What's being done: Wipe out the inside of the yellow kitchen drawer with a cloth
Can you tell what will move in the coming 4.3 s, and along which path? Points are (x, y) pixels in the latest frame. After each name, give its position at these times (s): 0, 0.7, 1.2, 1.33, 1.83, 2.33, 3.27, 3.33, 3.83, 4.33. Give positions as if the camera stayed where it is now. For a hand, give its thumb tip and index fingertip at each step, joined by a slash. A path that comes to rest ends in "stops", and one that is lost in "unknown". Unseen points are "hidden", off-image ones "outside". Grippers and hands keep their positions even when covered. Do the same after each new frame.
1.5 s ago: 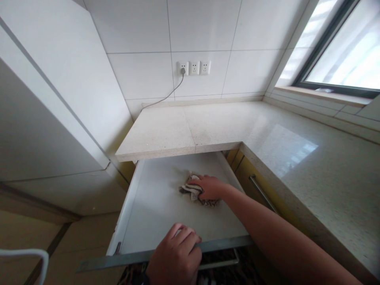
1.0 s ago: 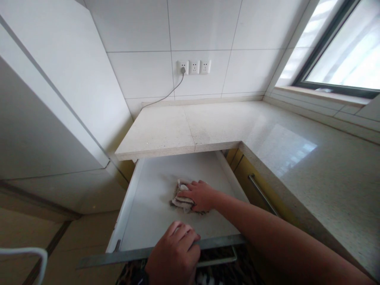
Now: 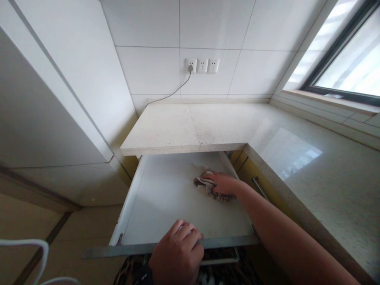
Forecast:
brown and white patterned cloth: (211, 186) (198, 225) (207, 200) (208, 186) (197, 192) (194, 183) (188, 170) (189, 170) (237, 218) hidden
left hand: (202, 253)/(199, 252) (204, 243)/(197, 250) (198, 239)/(196, 249) (200, 242)/(197, 250) (194, 250)/(205, 240) unknown
right hand: (215, 190)/(203, 179) (200, 230)/(188, 228) (208, 201)/(197, 194) (207, 188)/(200, 176) (201, 187)/(202, 179) (252, 164)/(247, 162) (256, 164)/(251, 164) (256, 165)/(250, 164) (254, 168)/(249, 168) (254, 171)/(248, 171)

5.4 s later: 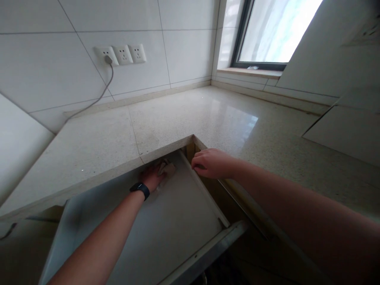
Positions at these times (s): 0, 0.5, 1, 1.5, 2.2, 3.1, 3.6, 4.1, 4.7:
brown and white patterned cloth: (161, 173) (174, 163) (200, 222) (145, 187) (198, 219) (172, 159) (174, 163) (199, 208) (173, 170)
left hand: (166, 172)/(162, 163) (177, 169)/(174, 160) (205, 243)/(208, 221) (150, 188)/(147, 180) (200, 238)/(201, 215) (175, 158)/(171, 151) (178, 165)/(173, 158) (203, 223)/(201, 204) (176, 174)/(174, 166)

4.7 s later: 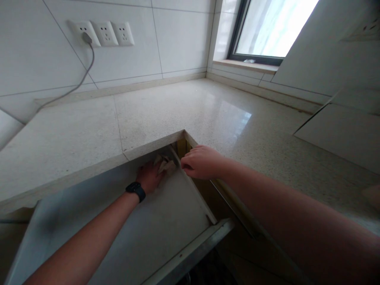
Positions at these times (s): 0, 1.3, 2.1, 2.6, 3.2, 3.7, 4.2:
brown and white patterned cloth: (162, 167) (185, 200) (170, 159) (180, 169) (210, 205) (189, 180) hidden
left hand: (165, 171)/(163, 162) (188, 211)/(188, 195) (170, 159)/(170, 152) (193, 161)/(193, 155) (224, 216)/(213, 206) (197, 170)/(196, 163) unknown
right hand: (186, 170)/(187, 169) (187, 171)/(187, 169) (186, 149)/(182, 150) (187, 153)/(182, 154) (187, 155)/(183, 157) (187, 158)/(183, 159) (186, 159)/(183, 159)

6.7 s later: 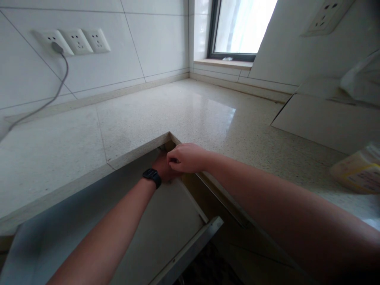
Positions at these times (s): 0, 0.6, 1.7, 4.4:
brown and white patterned cloth: hidden (202, 200) (173, 176) (166, 191)

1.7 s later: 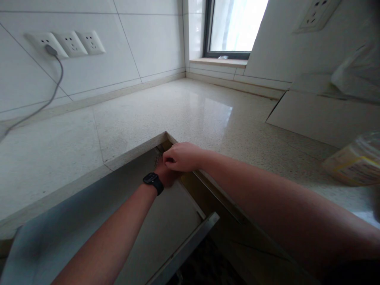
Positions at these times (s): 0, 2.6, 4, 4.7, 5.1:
brown and white patterned cloth: (170, 176) (164, 191) (166, 225) (147, 171) (158, 174)
left hand: (182, 167)/(185, 161) (155, 205)/(162, 198) (174, 254)/(183, 224) (155, 171)/(150, 167) (166, 177)/(163, 170)

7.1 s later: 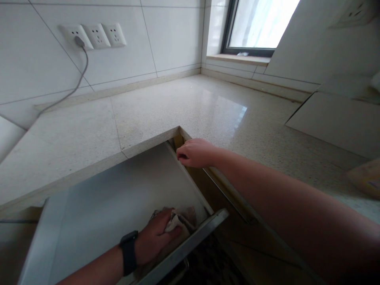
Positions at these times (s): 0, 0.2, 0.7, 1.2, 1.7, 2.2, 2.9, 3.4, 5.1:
brown and white patterned cloth: (173, 226) (185, 222) (199, 213) (121, 271) (115, 283) (173, 233) (175, 153) (194, 170) (207, 197)
left hand: (182, 230)/(183, 218) (192, 218)/(195, 206) (212, 205)/(215, 193) (133, 265)/(147, 239) (127, 278)/(138, 254) (185, 235)/(189, 220) (183, 154)/(177, 150) (200, 174)/(192, 172) (225, 201)/(211, 197)
right hand: (181, 160)/(181, 160) (181, 160)/(181, 160) (182, 160)/(181, 160) (182, 159)/(182, 159) (181, 159)/(182, 160) (181, 159)/(181, 159) (187, 137)/(183, 131) (186, 136)/(183, 132) (183, 147)/(180, 147)

